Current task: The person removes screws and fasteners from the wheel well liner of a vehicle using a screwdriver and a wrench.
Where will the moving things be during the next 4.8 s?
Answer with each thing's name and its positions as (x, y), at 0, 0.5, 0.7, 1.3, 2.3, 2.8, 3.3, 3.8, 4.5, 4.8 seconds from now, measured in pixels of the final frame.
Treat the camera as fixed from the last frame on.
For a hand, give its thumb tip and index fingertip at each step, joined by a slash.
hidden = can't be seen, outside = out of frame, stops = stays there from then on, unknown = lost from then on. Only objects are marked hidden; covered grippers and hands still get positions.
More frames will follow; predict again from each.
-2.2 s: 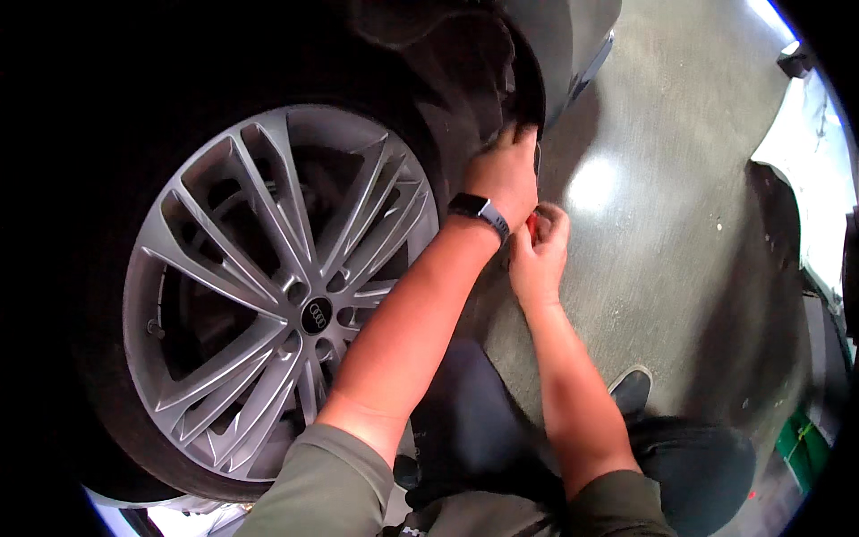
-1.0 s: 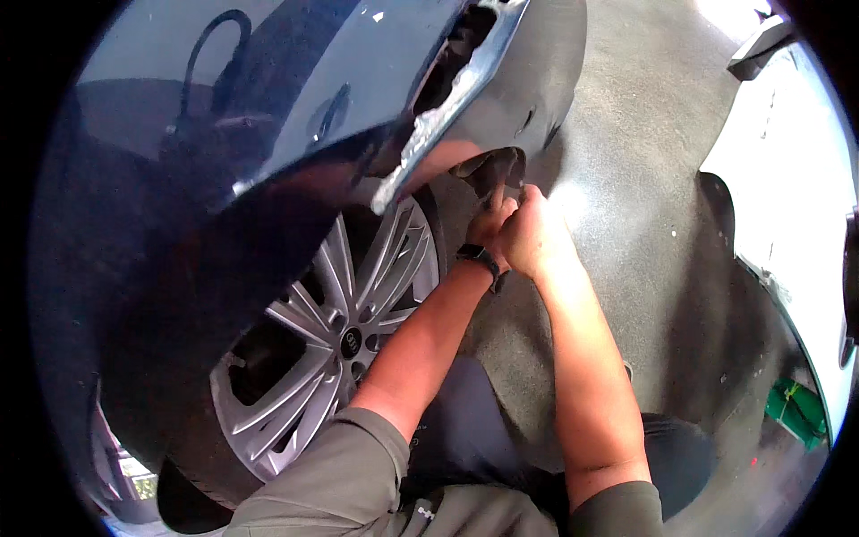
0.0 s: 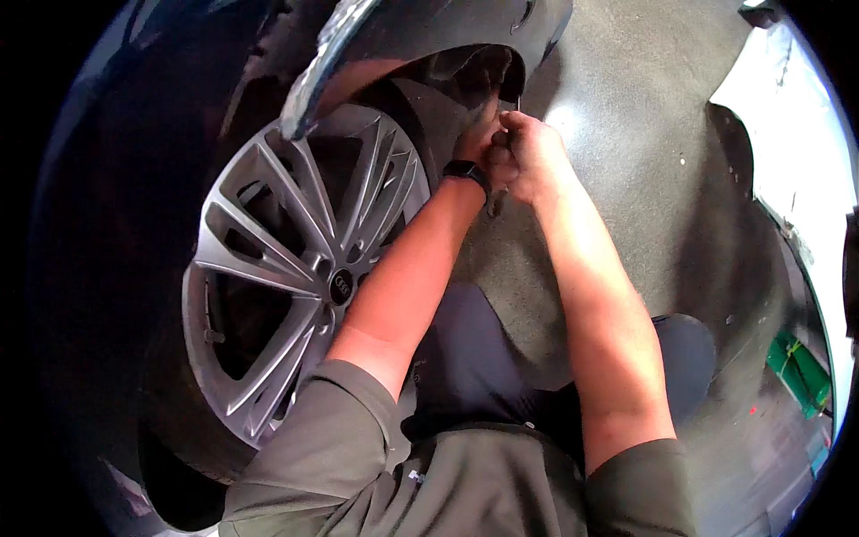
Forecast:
black wheel well liner: (474, 75) (483, 82) (483, 80) (470, 63) (471, 67) (492, 91) (493, 91) (484, 78) (473, 61) (466, 52)
left hand: (498, 109)/(506, 123) (529, 112)/(517, 88) (531, 105)/(517, 84) (511, 133)/(509, 124) (506, 150)/(503, 145) (522, 137)/(509, 127) (504, 142)/(497, 126) (524, 141)/(497, 98) (537, 118)/(529, 123) (519, 125)/(512, 120)
right hand: (503, 116)/(497, 127) (498, 128)/(501, 120) (499, 137)/(505, 133) (515, 166)/(533, 152) (521, 150)/(531, 151) (501, 149)/(522, 130) (491, 147)/(512, 139) (533, 183)/(529, 162) (534, 135)/(545, 105) (521, 160)/(534, 118)

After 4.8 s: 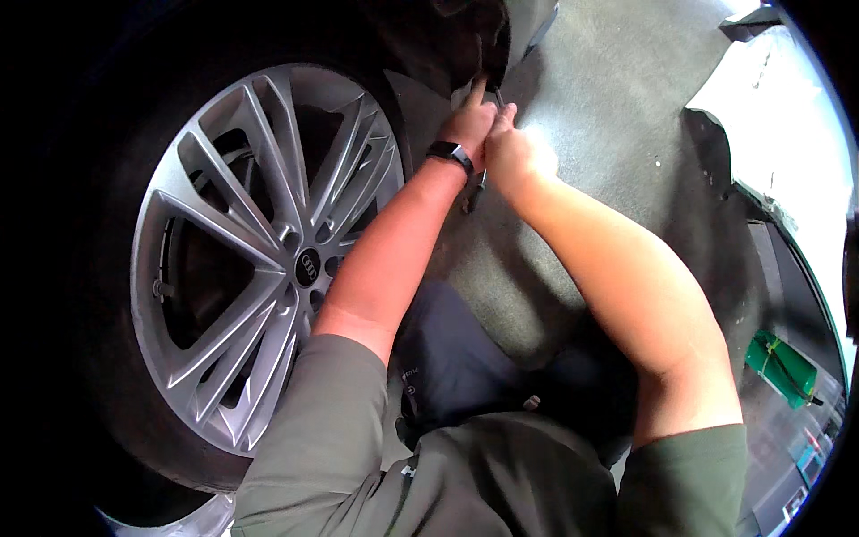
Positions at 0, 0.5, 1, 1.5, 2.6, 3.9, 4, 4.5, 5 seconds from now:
red-handled pry tool: (501, 103) (502, 92) (504, 97) hidden (498, 111) (494, 122) (490, 119) (488, 154) (487, 181)
black wheel well liner: (456, 40) (456, 46) (455, 54) (430, 41) (401, 52) (398, 66) (397, 67) (410, 73) (412, 50)
left hand: (502, 116)/(494, 112) (494, 101)/(499, 90) (469, 174)/(472, 167) (496, 103)/(495, 94) (464, 110)/(456, 97) (474, 118)/(470, 117) (471, 112)/(468, 112) (477, 120)/(474, 110) (476, 106)/(473, 104)
right hand: (503, 148)/(518, 109) (494, 137)/(497, 133) (489, 107)/(488, 120) (470, 112)/(469, 120) (483, 110)/(479, 126) (501, 122)/(496, 137) (488, 127)/(478, 147) (478, 137)/(472, 156) (476, 186)/(479, 190)

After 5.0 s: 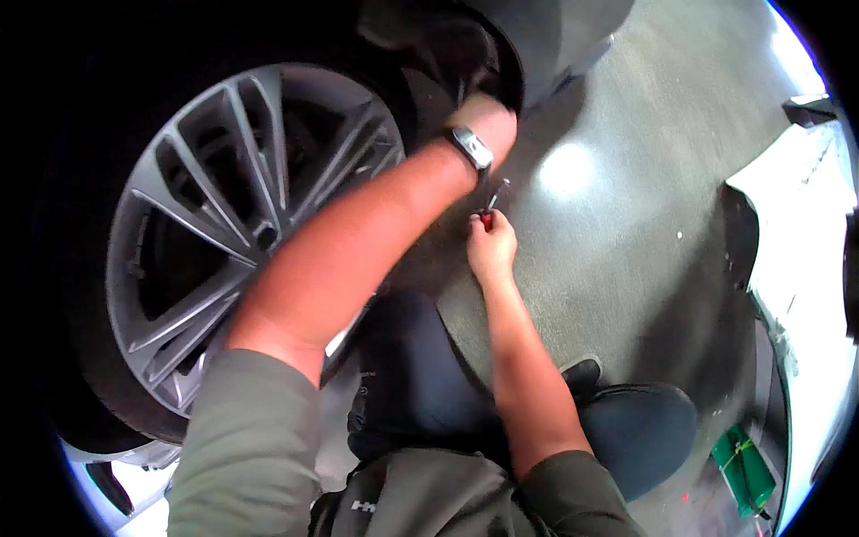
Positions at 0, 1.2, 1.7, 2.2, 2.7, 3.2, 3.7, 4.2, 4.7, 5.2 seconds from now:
red-handled pry tool: (490, 211) (490, 180) (527, 193) (519, 157) (542, 110) hidden hidden hidden (542, 164) (567, 165)
black wheel well liner: (440, 56) hidden (434, 44) (472, 81) (511, 78) (517, 92) (523, 106) (493, 110) hidden hidden
left hand: (492, 131)/(491, 128) (438, 109)/(439, 98) (495, 122)/(495, 117) (496, 138)/(494, 126) (518, 102)/(512, 89) (506, 116)/(510, 100) (504, 112)/(508, 93) (504, 109)/(520, 103) (526, 118)/(535, 111) (510, 123)/(513, 104)
right hand: (476, 213)/(480, 218) (491, 176)/(474, 168) (519, 214)/(520, 210) (506, 172)/(496, 163) (512, 160)/(511, 162) (483, 141)/(489, 145) (533, 163)/(528, 170) (510, 162)/(507, 158) (510, 131)/(511, 144) (532, 150)/(532, 150)

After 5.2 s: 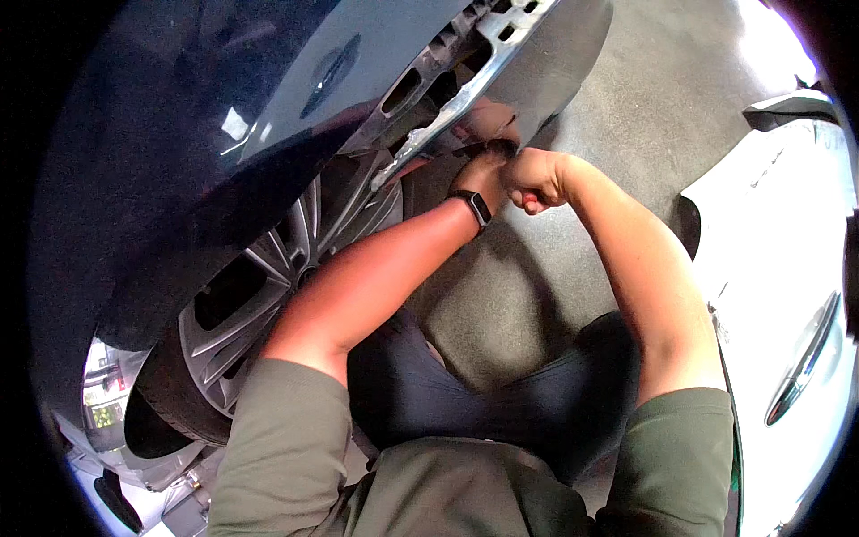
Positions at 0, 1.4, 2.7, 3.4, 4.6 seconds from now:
black wheel well liner: hidden hidden (471, 141) (452, 141) (465, 129)
left hand: (481, 160)/(484, 144) (515, 140)/(503, 158) (471, 160)/(470, 157) (467, 136)/(475, 139) (468, 134)/(478, 141)
right hand: (500, 186)/(499, 187) (480, 191)/(481, 186) (488, 167)/(508, 169) (473, 176)/(486, 178) (522, 195)/(519, 191)

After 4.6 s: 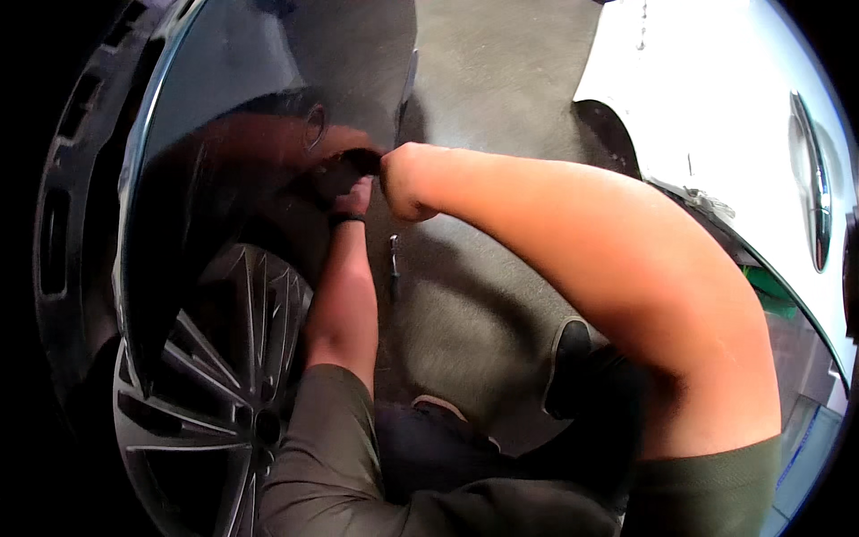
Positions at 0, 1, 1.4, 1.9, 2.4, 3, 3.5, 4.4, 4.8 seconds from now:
red-handled pry tool: hidden hidden hidden hidden hidden (382, 196) (385, 209) (389, 208) (401, 209)
black wheel well liner: (342, 170) (343, 183) (333, 183) (317, 180) (296, 170) (296, 166) (294, 170) stops
left hand: (348, 173)/(361, 174) (374, 186)/(370, 173) (355, 214)/(350, 175) (355, 203)/(354, 176) (349, 193)/(347, 179) (342, 222)/(333, 213) (349, 187)/(342, 173) (361, 203)/(359, 196) (357, 214)/(356, 198)
right hand: (424, 204)/(420, 201) (424, 210)/(415, 206) (421, 214)/(409, 210) (413, 213)/(400, 204) (410, 213)/(400, 210) (395, 242)/(396, 225) (388, 252)/(398, 229) (398, 242)/(403, 222) (410, 235)/(411, 218)

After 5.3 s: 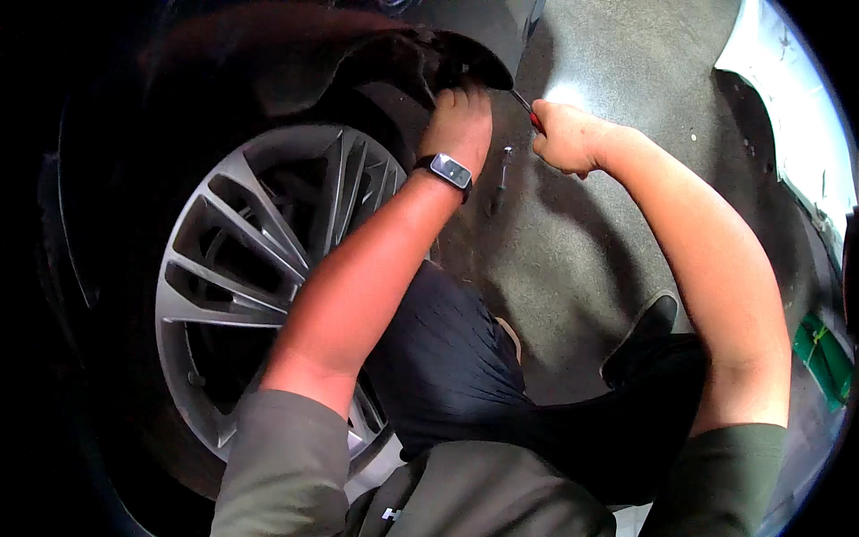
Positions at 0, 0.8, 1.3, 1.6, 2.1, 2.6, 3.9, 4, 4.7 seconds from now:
red-handled pry tool: (533, 117) (517, 116) (507, 136) (508, 136) (496, 120) (495, 97) hidden hidden hidden
black wheel well liner: (409, 67) (412, 61) (429, 61) (435, 56) (440, 53) (451, 55) (444, 88) (442, 90) (451, 53)
left hand: (472, 114)/(474, 97) (475, 118)/(475, 107) (482, 121)/(481, 108) (483, 124)/(479, 112) (487, 119)/(482, 110) (493, 117)/(490, 112) (484, 119)/(483, 108) (482, 119)/(481, 108) (489, 108)/(492, 102)
right hand: (546, 140)/(548, 133) (524, 151)/(528, 136) (498, 158)/(509, 145) (501, 176)/(512, 153) (489, 158)/(514, 119) (491, 144)/(509, 114) (551, 117)/(563, 121) (551, 115)/(562, 119) (533, 125)/(522, 115)

